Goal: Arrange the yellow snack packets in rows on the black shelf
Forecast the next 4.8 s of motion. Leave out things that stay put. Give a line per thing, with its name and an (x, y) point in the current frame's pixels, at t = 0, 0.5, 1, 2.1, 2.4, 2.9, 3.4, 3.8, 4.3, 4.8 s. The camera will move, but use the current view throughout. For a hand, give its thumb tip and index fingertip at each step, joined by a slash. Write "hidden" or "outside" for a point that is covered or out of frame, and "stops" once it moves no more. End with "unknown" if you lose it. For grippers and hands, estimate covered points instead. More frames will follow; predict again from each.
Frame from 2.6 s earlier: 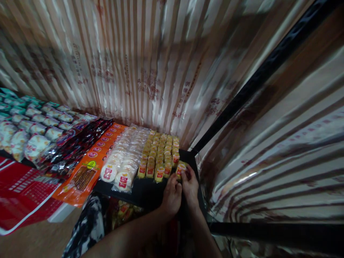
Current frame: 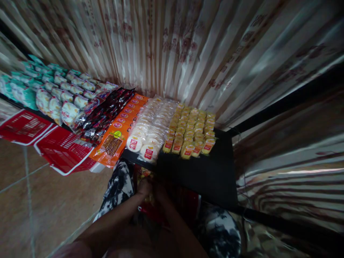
yellow snack packet: hidden hidden hidden (211, 171) (212, 156) (211, 153) (209, 152) (210, 152) (207, 151) (207, 150)
left hand: (149, 183)/(151, 181) (149, 184)/(152, 180) (152, 189)/(153, 173) (191, 185)/(192, 167) (204, 181)/(209, 168) (202, 174)/(207, 161) (205, 173)/(210, 162) (205, 172)/(211, 161) (204, 172)/(208, 159) (203, 171)/(209, 159)
right hand: (152, 185)/(147, 182) (154, 182)/(150, 182) (161, 190)/(157, 181) (215, 173)/(223, 164) (216, 156)/(220, 151) (215, 152)/(217, 147) (213, 152)/(215, 146) (232, 149)/(222, 141) (230, 141)/(221, 134) (229, 138)/(220, 131)

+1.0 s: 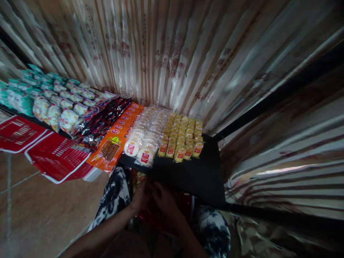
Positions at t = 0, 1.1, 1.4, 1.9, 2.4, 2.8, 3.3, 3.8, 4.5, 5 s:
yellow snack packet: hidden (201, 171) (201, 158) (200, 156) (199, 154) (199, 155) (197, 154) stops
left hand: (148, 193)/(149, 178) (184, 184)/(184, 169) (195, 180)/(199, 169) (193, 175)/(197, 162) (196, 173)/(200, 163) (196, 172)/(201, 163) (195, 172)/(198, 161) (195, 172)/(199, 160) (193, 172)/(197, 160) (191, 172)/(197, 160)
right hand: (157, 193)/(153, 184) (204, 172)/(210, 164) (204, 158)/(208, 153) (203, 154)/(205, 150) (201, 154)/(204, 149) (217, 151)/(210, 145) (215, 144)/(208, 138) (214, 141)/(207, 136) (212, 138)/(201, 133) unknown

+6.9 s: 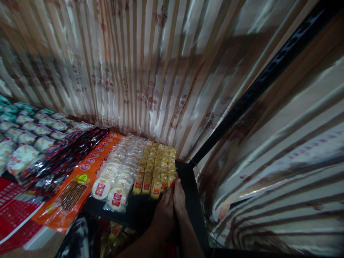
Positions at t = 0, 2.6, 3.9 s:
right hand: (179, 180)/(174, 174) outside outside/(158, 250)

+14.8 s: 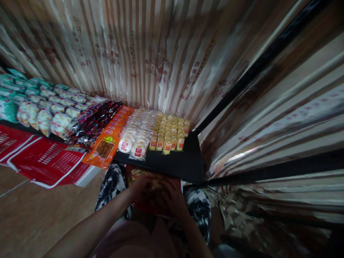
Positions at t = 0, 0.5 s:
yellow snack packet: (157, 186) (166, 178)
left hand: (151, 184)/(156, 180) (160, 173)/(165, 174)
right hand: (166, 193)/(161, 182) (172, 187)/(170, 178)

